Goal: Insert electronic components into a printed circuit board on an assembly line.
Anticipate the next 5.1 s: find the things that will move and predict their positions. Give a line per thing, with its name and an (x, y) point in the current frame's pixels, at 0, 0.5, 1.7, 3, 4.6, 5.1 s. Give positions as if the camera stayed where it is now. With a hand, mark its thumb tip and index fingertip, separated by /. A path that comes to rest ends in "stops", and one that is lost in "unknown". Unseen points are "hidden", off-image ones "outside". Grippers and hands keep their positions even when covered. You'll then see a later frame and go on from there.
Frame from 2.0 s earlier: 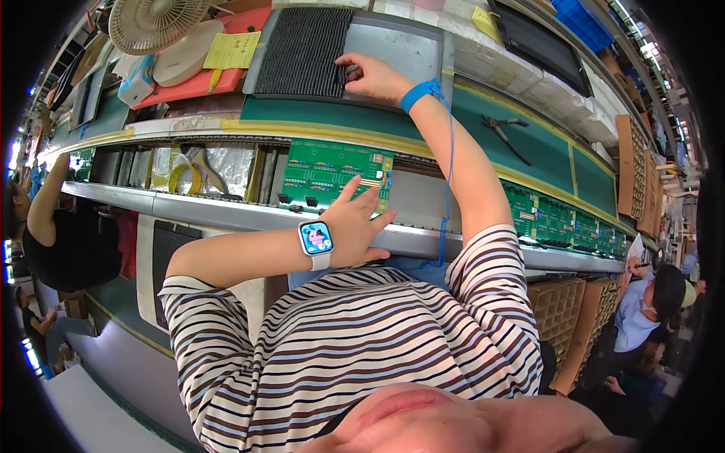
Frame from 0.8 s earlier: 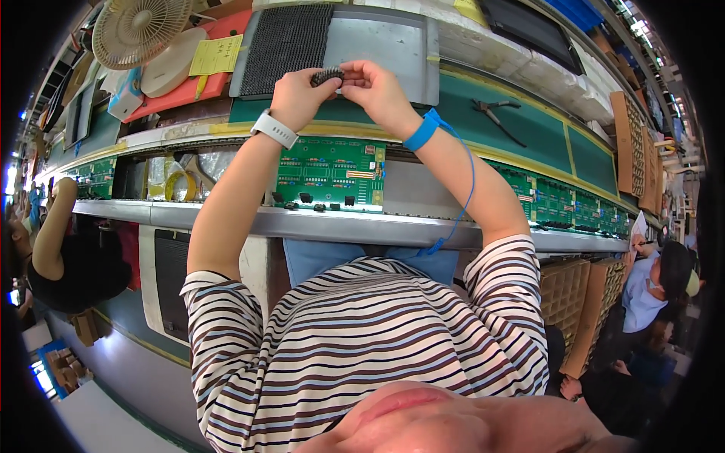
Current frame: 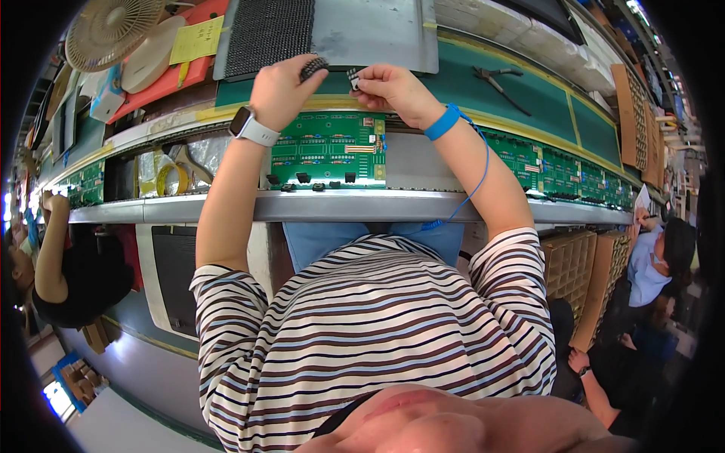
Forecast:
bunch of black electronic components: (313, 68) (306, 77) (331, 74) (324, 66) stops
small black three-pin component: (355, 78) (354, 113) hidden hidden hidden hidden
left hand: (326, 74)/(317, 62) (316, 81)/(309, 68) (342, 82)/(342, 74) (340, 76)/(332, 61) (336, 71)/(329, 57) (335, 72)/(327, 58)
right hand: (359, 80)/(351, 81) (355, 107)/(348, 107) (344, 89)/(346, 71) (385, 66)/(375, 62) (372, 72)/(362, 73) (370, 74)/(362, 75)

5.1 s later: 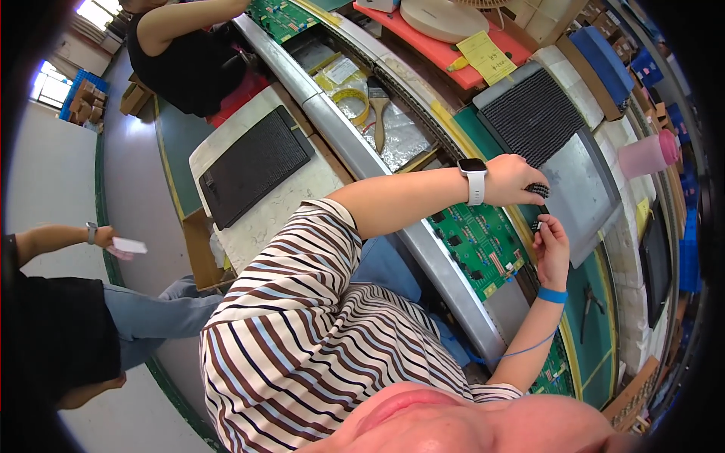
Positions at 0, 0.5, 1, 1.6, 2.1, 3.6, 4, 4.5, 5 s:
bunch of black electronic components: (537, 189) (536, 190) (536, 190) (539, 185) (526, 178) (526, 196) (523, 174) (520, 171) (519, 181)
small black three-pin component: (539, 225) (539, 226) (540, 226) (541, 227) (525, 230) (536, 247) (536, 247) hidden hidden
left hand: (540, 204)/(542, 187) (538, 204)/(542, 188) (537, 204)/(542, 188) (539, 203)/(541, 185) (533, 193)/(535, 178) (531, 211)/(529, 208) (530, 188)/(528, 182) (529, 183)/(529, 182) (516, 184)/(520, 180)

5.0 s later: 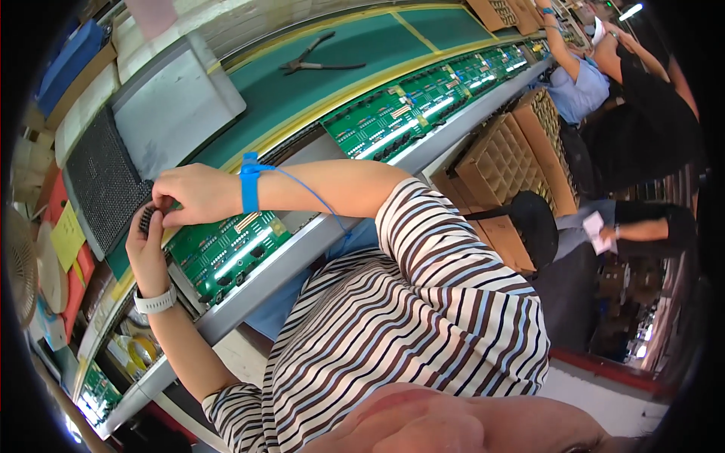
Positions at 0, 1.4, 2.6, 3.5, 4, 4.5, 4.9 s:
bunch of black electronic components: (147, 217) (142, 211) (137, 209) (136, 210) (144, 206) (124, 211) (126, 211)
small black three-pin component: hidden hidden hidden hidden hidden (167, 217) (174, 232)
left hand: (154, 213)/(154, 200) (152, 203)/(144, 195) (144, 204)/(131, 197) (145, 204)/(133, 196) (153, 200)/(152, 193) (130, 203)/(117, 199) (130, 204)/(118, 198)
right hand: (171, 228)/(167, 212) (191, 222)/(187, 225) (180, 215)/(177, 219) (185, 232)/(180, 229) (158, 208)/(148, 199) (168, 212)/(166, 218) (173, 226)/(171, 230)

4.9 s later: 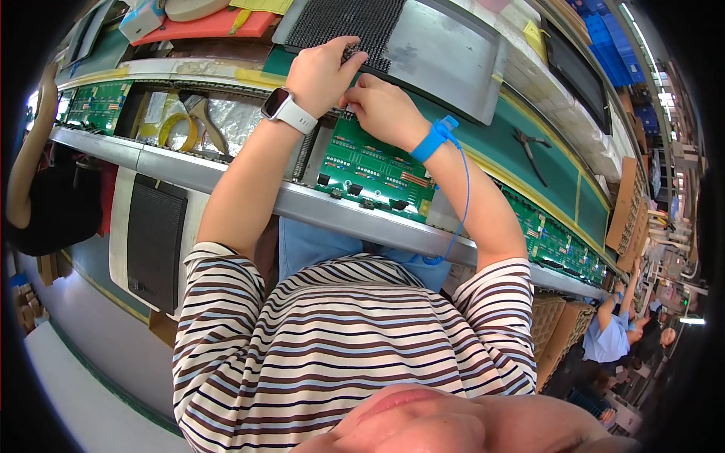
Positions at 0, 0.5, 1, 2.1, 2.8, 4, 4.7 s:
green circuit board: (378, 168) (376, 174) (418, 170) (531, 222) (542, 229) stops
bunch of black electronic components: (350, 52) (315, 37) hidden hidden hidden (360, 78) (365, 83)
green circuit board: (103, 106) (103, 106) (68, 133) (156, 99) (317, 139) (363, 157) (363, 157)
left hand: (365, 55)/(356, 38) (331, 37)/(320, 29) (123, 102)/(119, 90) (152, 95)/(152, 103) (331, 153)/(326, 143) (377, 80)/(377, 84) (382, 90)/(385, 88)
right hand: (355, 107)/(346, 106) (341, 127)/(332, 114) (351, 215)/(362, 199) (466, 215)/(475, 219) (447, 182)/(454, 174) (408, 115)/(401, 115) (400, 123)/(394, 119)

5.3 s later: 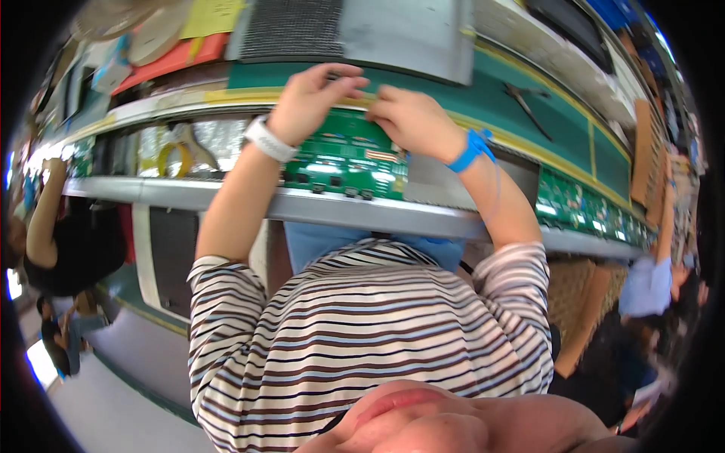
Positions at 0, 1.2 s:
bunch of black electronic components: (334, 77) (324, 66)
left hand: (354, 80)/(360, 73) (342, 67)/(342, 46)
right hand: (385, 119)/(378, 115) (380, 103)/(368, 102)

